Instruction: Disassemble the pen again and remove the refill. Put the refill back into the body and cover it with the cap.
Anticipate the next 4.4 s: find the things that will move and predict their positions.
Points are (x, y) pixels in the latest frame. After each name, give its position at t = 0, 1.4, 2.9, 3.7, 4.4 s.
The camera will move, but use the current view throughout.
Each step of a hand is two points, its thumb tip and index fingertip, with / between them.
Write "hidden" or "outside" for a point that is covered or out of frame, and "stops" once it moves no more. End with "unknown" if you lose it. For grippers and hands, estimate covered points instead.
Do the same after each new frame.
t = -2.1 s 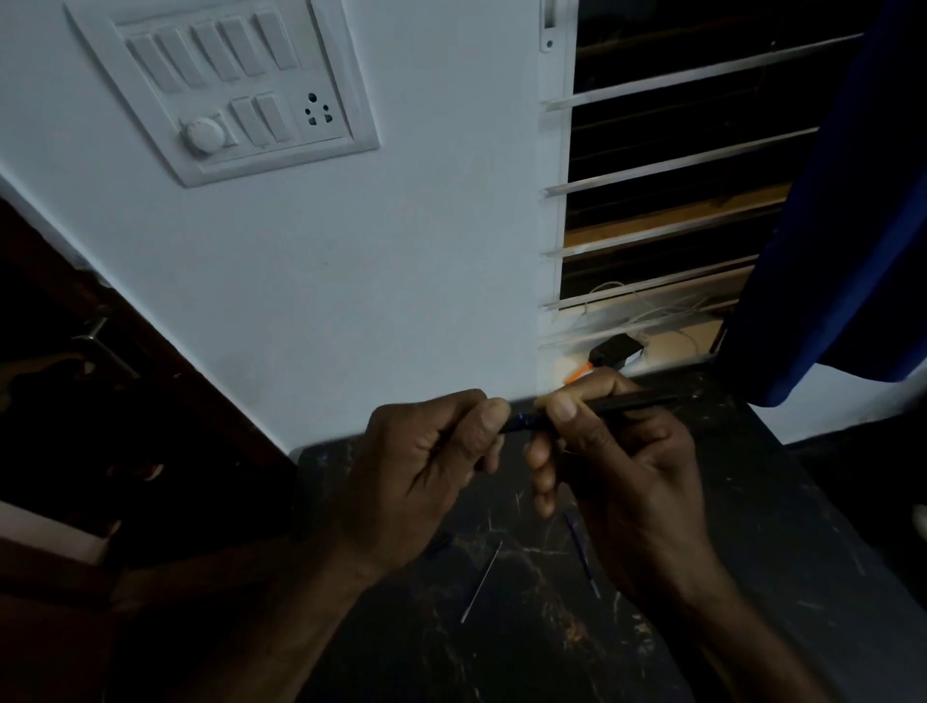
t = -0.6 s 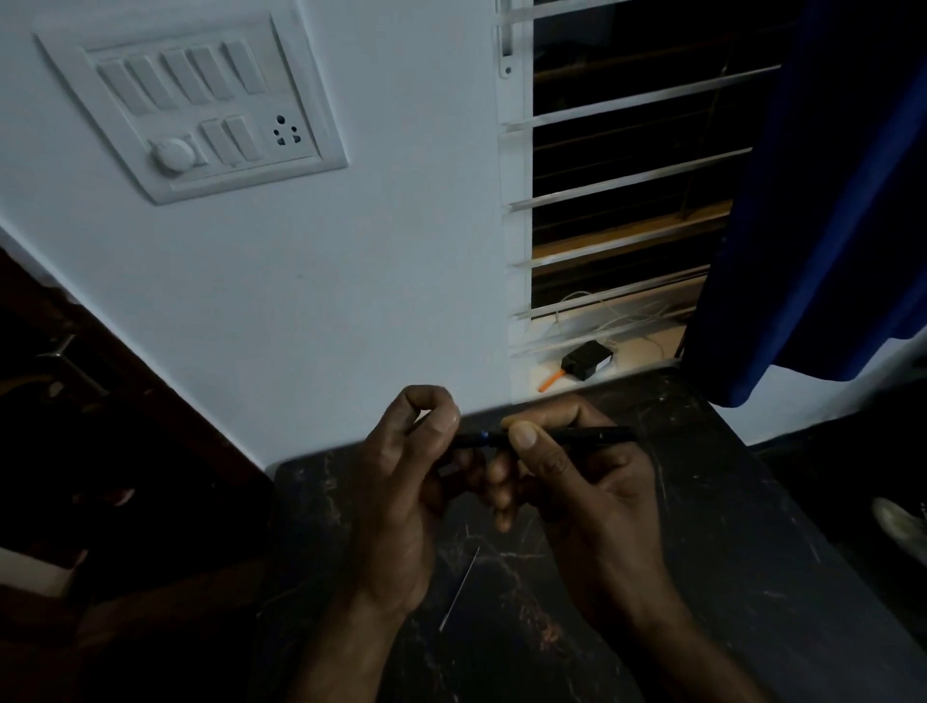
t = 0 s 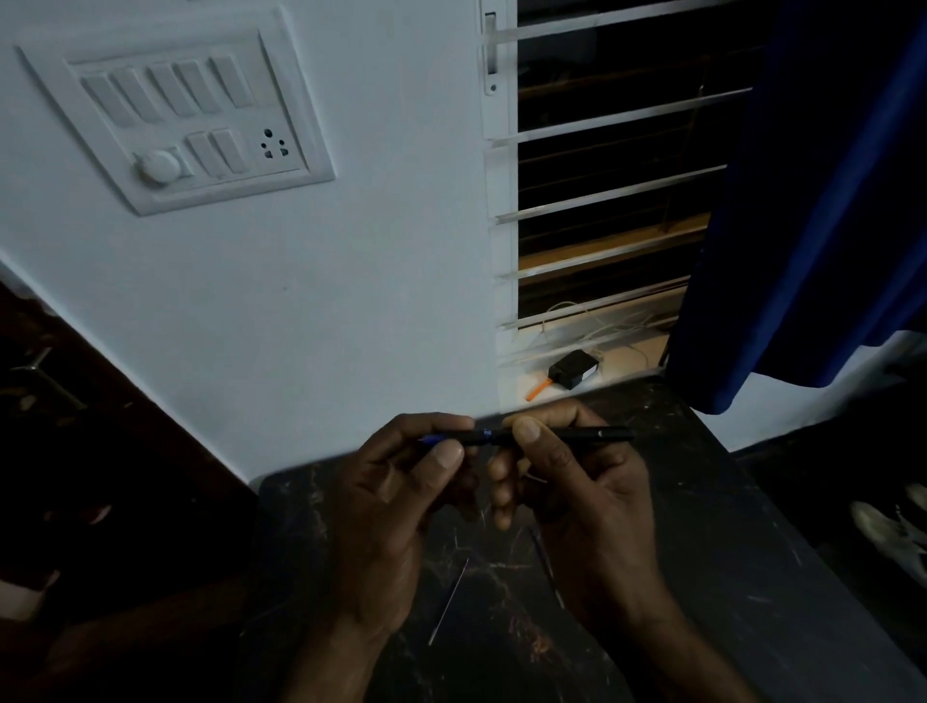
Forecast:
black pen barrel: (568, 435) (562, 475) (543, 466) (560, 482) (564, 510)
black pen grip section with blue tip: (455, 438) (389, 600) hidden (401, 567) (401, 567)
blue ink refill: hidden (449, 470) (428, 465) (393, 585) (426, 605)
left hand: (465, 445)/(468, 425) (405, 609)/(405, 593) (445, 497)/(444, 462) (371, 627)/(370, 614) (402, 636)/(395, 626)
right hand: (519, 426)/(503, 439) (521, 472)/(517, 480) (503, 461)/(501, 469) (527, 483)/(520, 488) (532, 512)/(528, 520)

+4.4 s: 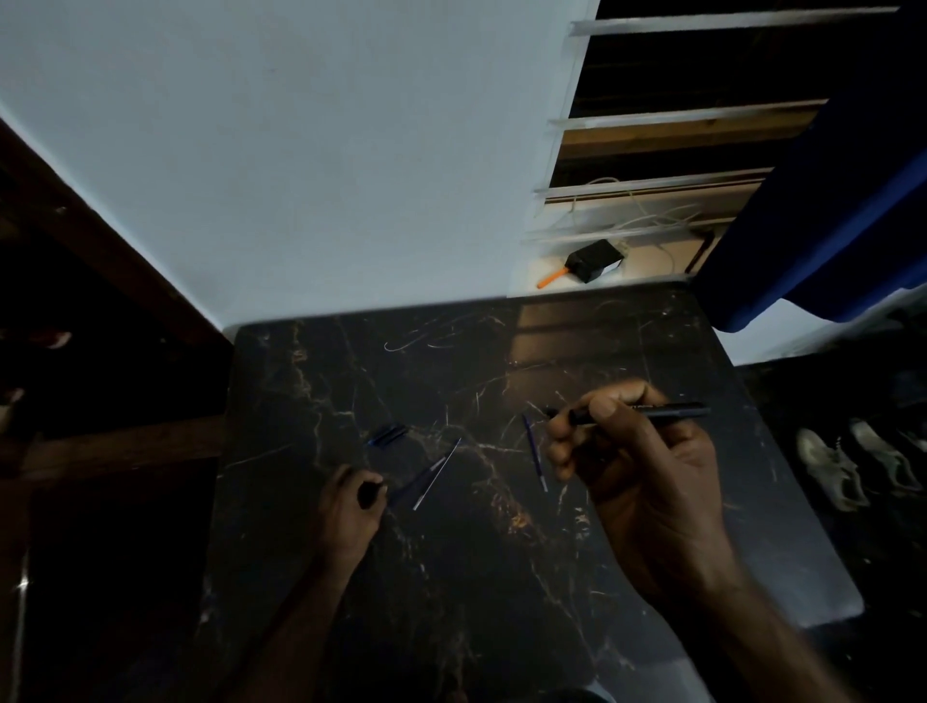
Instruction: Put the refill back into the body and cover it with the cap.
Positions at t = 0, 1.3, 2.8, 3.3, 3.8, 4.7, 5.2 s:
black pen barrel: (637, 413) (607, 469) (719, 431) (636, 447) (601, 443) (612, 414) (670, 396)
black pen grip section with blue tip: (391, 438) (391, 438) (391, 438) (391, 438) (380, 431) (362, 420) (467, 386)
blue ink refill: (437, 474) (496, 494) (526, 433) (546, 453) (528, 429) (537, 405) (562, 380)
left hand: (386, 498)/(379, 489) (503, 516)/(491, 502) (522, 437)/(526, 434) (515, 429)/(547, 413) (408, 349)/(435, 317) (361, 434)/(357, 423) (441, 415)/(441, 400)
right hand: (594, 410)/(586, 419) (578, 466)/(567, 467) (677, 426)/(646, 422) (599, 448)/(558, 445) (584, 432)/(555, 437) (599, 404)/(570, 409) (625, 379)/(619, 394)

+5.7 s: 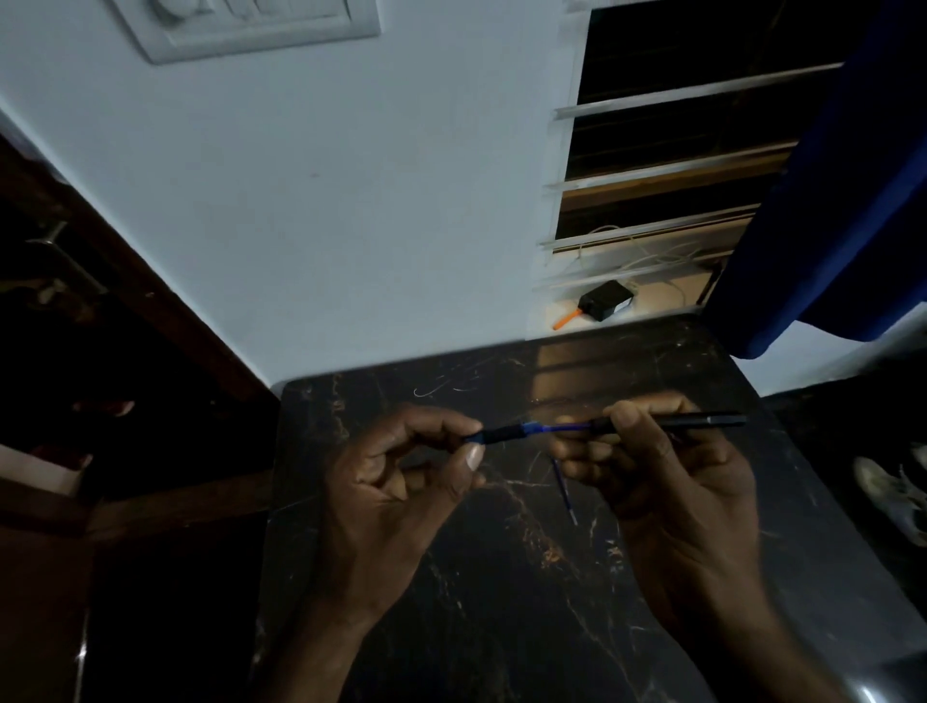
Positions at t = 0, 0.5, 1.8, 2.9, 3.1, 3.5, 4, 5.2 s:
black pen barrel: (672, 422) (675, 437) (892, 367) (840, 369) (772, 364) (686, 364) (629, 400) (607, 445)
black pen grip section with blue tip: (501, 433) (556, 425) (748, 412) (709, 399) (658, 386) (565, 385) (536, 416) (502, 441)
left hand: (470, 451)/(469, 434) (530, 432)/(537, 418) (733, 424)/(714, 410) (747, 409)/(699, 386) (696, 387)/(624, 352) (555, 383)/(573, 395) (527, 415)/(540, 429) (480, 432)/(508, 478)
right hand: (623, 417)/(608, 421) (596, 430)/(573, 420) (839, 377)/(780, 386) (810, 358)/(787, 377) (742, 365)/(720, 376) (655, 361)/(635, 373) (600, 394)/(591, 407) (573, 437)/(565, 440)

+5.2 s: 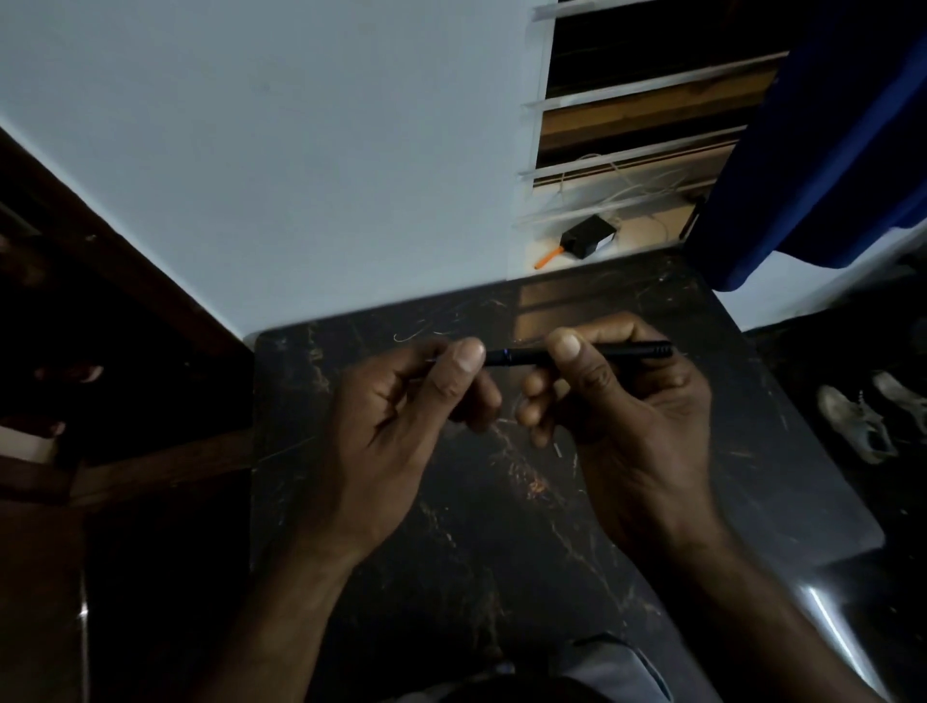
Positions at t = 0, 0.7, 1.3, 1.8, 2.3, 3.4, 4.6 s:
black pen barrel: (597, 352) (577, 340) (654, 400) (692, 337) (737, 324) (575, 336) (430, 479)
black pen grip section with blue tip: (485, 358) (484, 349) (575, 387) (568, 319) (583, 333) hidden hidden
black pen cap with blue clip: hidden hidden (415, 415) (464, 321) (505, 337) (509, 293) (435, 429)
left hand: (461, 349)/(493, 395) (477, 345)/(479, 367) (420, 427)/(417, 413) (480, 334)/(481, 305) (535, 343)/(545, 320) (525, 301)/(532, 314) (446, 438)/(430, 432)
right hand: (561, 345)/(552, 351) (550, 328)/(543, 339) (635, 389)/(627, 395) (649, 330)/(642, 333) (682, 322)/(671, 336) (594, 361)/(579, 341) (523, 537)/(512, 530)

